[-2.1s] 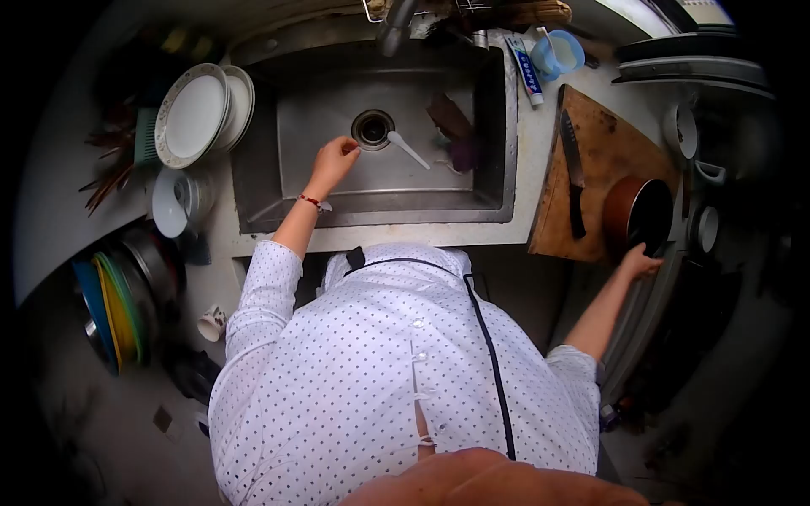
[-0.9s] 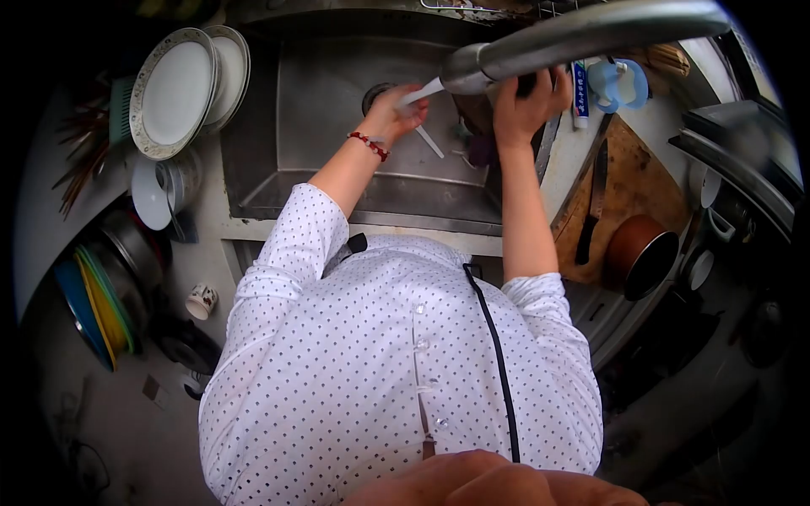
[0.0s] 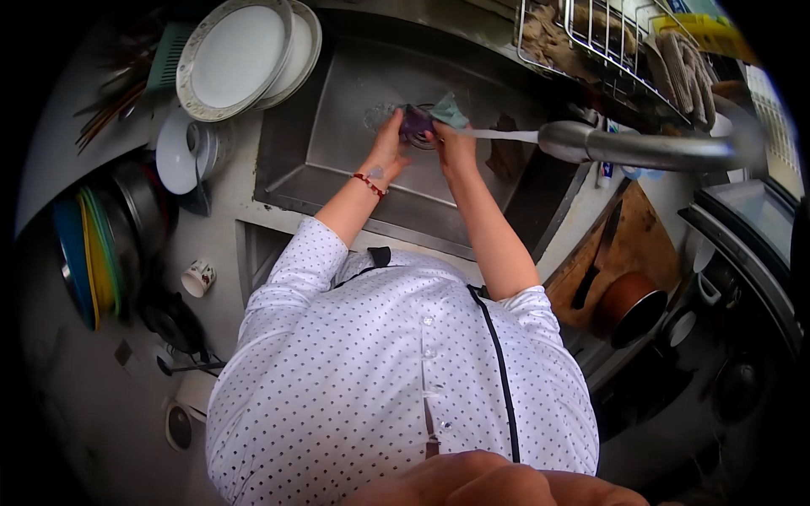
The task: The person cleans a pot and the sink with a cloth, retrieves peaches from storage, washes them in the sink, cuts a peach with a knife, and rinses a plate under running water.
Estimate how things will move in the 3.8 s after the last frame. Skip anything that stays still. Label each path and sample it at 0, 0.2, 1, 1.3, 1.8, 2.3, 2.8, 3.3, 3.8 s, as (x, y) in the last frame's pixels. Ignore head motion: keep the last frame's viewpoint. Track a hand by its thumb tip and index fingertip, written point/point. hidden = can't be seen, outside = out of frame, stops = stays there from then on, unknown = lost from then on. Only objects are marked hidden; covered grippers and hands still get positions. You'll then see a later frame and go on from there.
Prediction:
brown dishcloth: (505, 154) (505, 154) (505, 154) (506, 134) (502, 137) (497, 145) (467, 139) (442, 124) (453, 116)
purple and green scouring cloth: (430, 119) (433, 123) (454, 131) (465, 137) (444, 121) (368, 32) (390, 15) (381, 1) (381, 1)
left hand: (401, 111)/(410, 117) (410, 102)/(429, 109) (455, 117)/(459, 118) (464, 123)/(464, 113) (429, 132)/(434, 116) (401, 58)/(404, 53) (385, 13)/(402, 1) (433, 105)/(426, 97) (447, 116)/(435, 117)
right hand: (438, 120)/(441, 117) (437, 132)/(443, 121) (463, 136)/(466, 128) (496, 147)/(508, 135) (490, 164)/(505, 143) (492, 160)/(504, 149) (476, 136)/(476, 123) (456, 123)/(447, 120) (473, 115)/(460, 112)

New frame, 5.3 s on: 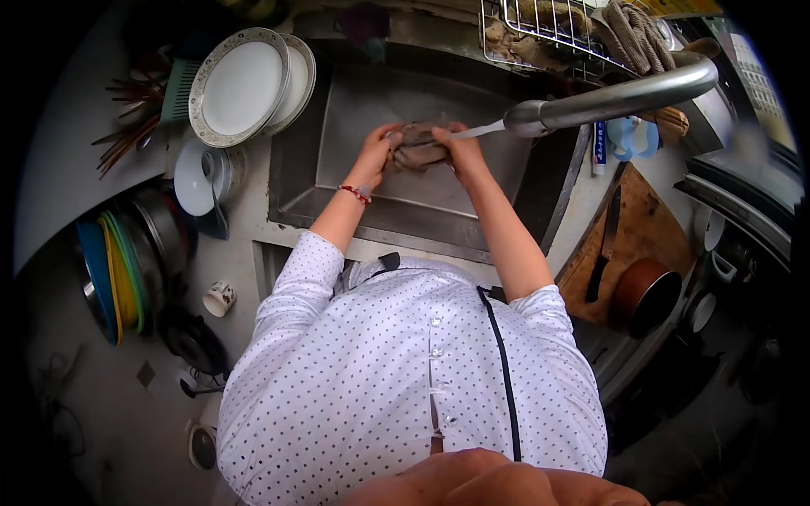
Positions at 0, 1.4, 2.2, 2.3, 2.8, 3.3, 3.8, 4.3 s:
brown dishcloth: (418, 144) hidden (471, 137) (457, 139) (454, 140) (456, 183) (443, 173) (460, 199)
left hand: (401, 131)/(403, 125) (438, 128)/(448, 134) (442, 132)/(450, 130) (448, 128)/(457, 125) (448, 136)/(455, 131) (436, 192)/(461, 163) (446, 186)/(451, 185) (432, 223)/(450, 172)
right hand: (431, 131)/(433, 127) (437, 128)/(439, 135) (510, 114)/(510, 110) (539, 110)/(531, 106) (497, 128)/(493, 128) (445, 181)/(443, 178) (455, 180)/(455, 166) (450, 203)/(439, 190)

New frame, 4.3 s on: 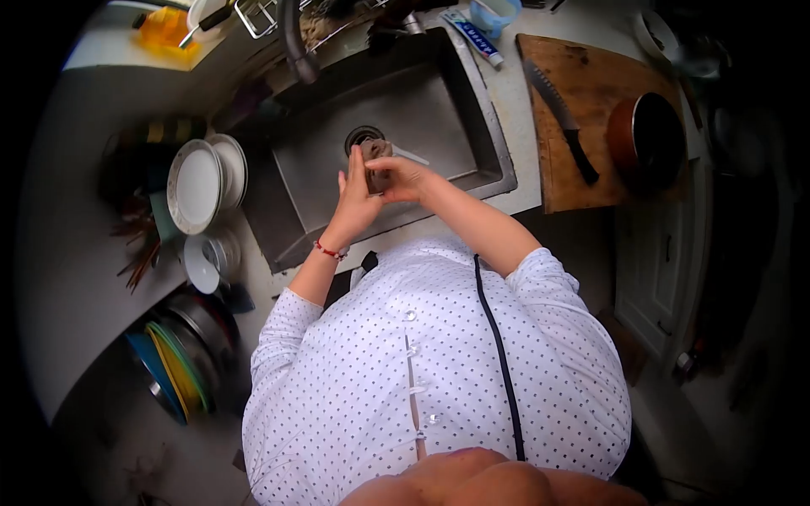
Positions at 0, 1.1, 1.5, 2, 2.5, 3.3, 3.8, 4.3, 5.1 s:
copper-colored pot with black interior: (647, 143) (647, 143) (647, 143) (647, 143) (647, 143) (647, 143) (647, 143) (657, 157) (660, 158)
brown dishcloth: (377, 162) (367, 100) (384, 121) (456, 151) (548, 184) (549, 151) (627, 225) (667, 204) (578, 144)
left hand: (370, 195)/(357, 148) (369, 117)/(367, 113) (386, 140)/(382, 118) (413, 171)/(409, 155) (511, 193)/(507, 185) (474, 163)/(470, 160) (631, 150)/(642, 150) (643, 184)/(644, 174) (631, 221)/(641, 216)
right hand: (366, 169)/(356, 167) (376, 104)/(375, 101) (395, 130)/(393, 111) (462, 152)/(460, 146) (563, 177)/(549, 163) (582, 136)/(567, 126) (645, 236)/(641, 217) (626, 194)/(650, 186) (638, 201)/(622, 174)

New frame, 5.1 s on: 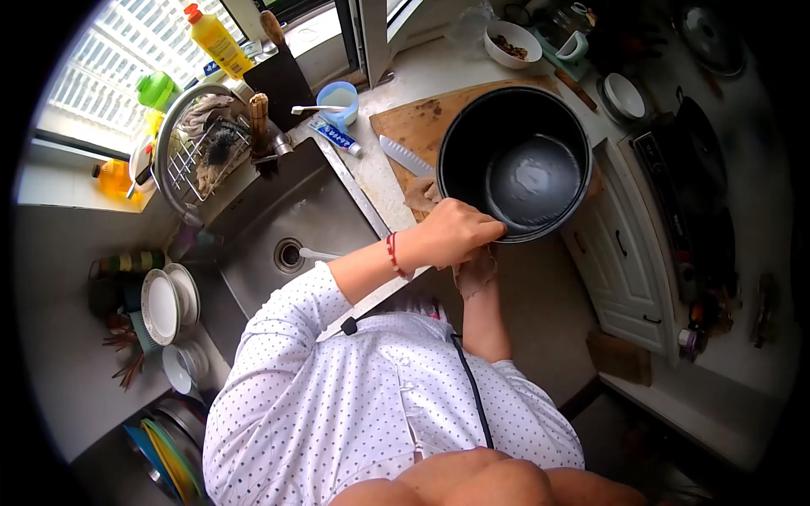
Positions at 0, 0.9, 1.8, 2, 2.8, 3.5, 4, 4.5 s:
copper-colored pot with black interior: (514, 164) (540, 144) (523, 141) stops
brown dishcloth: (424, 196) (525, 259) (411, 147) (377, 175) (310, 128) (391, 255) (293, 328) (240, 370)
blue and white toothpaste tube: (334, 135) (334, 135) (329, 134) (321, 149) (300, 230) (363, 158) stops
left hand: (479, 244)/(485, 234) (521, 190)/(522, 188) (349, 160)/(351, 153) (331, 180)/(331, 172) (306, 261)/(298, 243) (369, 196)/(373, 186) (296, 294)/(293, 285) (265, 386)/(261, 381)
right hand: (508, 218)/(483, 201) (552, 241)/(533, 224) (396, 186)/(399, 168) (358, 212)/(358, 192) (312, 160)/(306, 143) (393, 298)/(388, 284) (316, 347)/(303, 346) (260, 390)/(247, 384)

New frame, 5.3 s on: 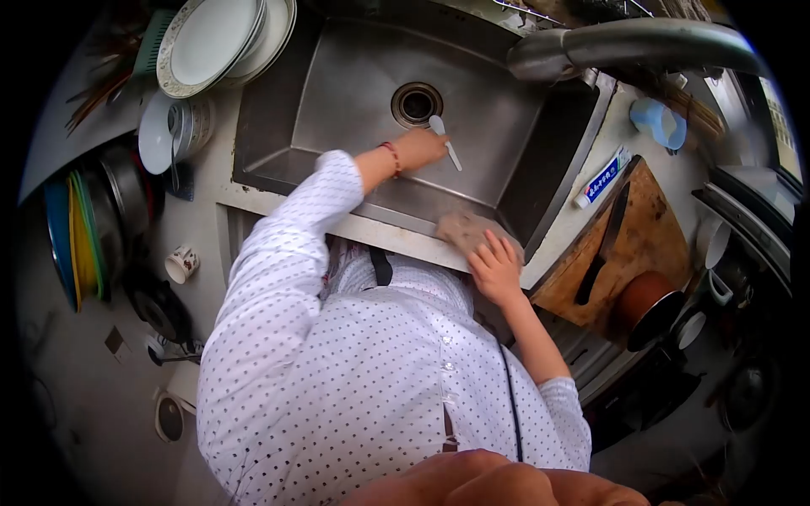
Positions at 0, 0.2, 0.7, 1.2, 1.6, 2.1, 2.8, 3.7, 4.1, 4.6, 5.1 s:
brown dishcloth: (475, 235) (503, 234) (468, 212) (374, 168) outside outside (518, 12) (393, 225) (414, 244) (417, 252) (403, 252)
white plastic spoon: (445, 142) (443, 136) (432, 138) (291, 193) (297, 206) (301, 189) (277, 201) (306, 249) (305, 284) (321, 304) (295, 296)
left hand: (430, 153)/(434, 150) (450, 160)/(453, 156) (423, 142)/(423, 141) (289, 196)/(285, 195) (292, 209)/(288, 209) (297, 196)/(292, 194) (280, 208)/(273, 206) (315, 261)/(310, 266) (314, 290)/(309, 296) (322, 303)/(321, 304) (293, 309)/(295, 305)
right hand: (472, 267)/(468, 255) (493, 274)/(492, 256) (467, 233)/(466, 217) (412, 135)/(407, 121) outside (479, 26)/outside (517, 27)/(527, 13) (443, 216)/(432, 203) (458, 240)/(447, 215) (455, 238)/(446, 211) (440, 235)/(435, 209)

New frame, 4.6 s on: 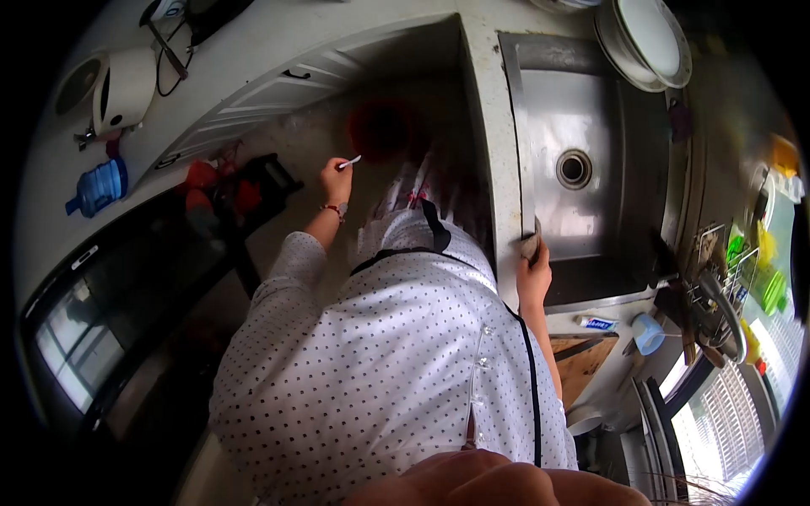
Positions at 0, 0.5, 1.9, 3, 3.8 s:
brown dishcloth: (530, 244) (526, 233) (534, 283) (459, 432) hidden
white plastic spoon: (348, 163) (354, 132) (472, 174) (430, 423) (379, 443)
left hand: (349, 164)/(346, 163) (335, 137)/(337, 137) (430, 170)/(440, 177) (417, 417)/(416, 425) (396, 444)/(395, 445)
right hand: (525, 259)/(538, 240) (527, 248)/(542, 233) (496, 283)/(514, 275) (428, 409)/(432, 404) (364, 444)/(365, 439)

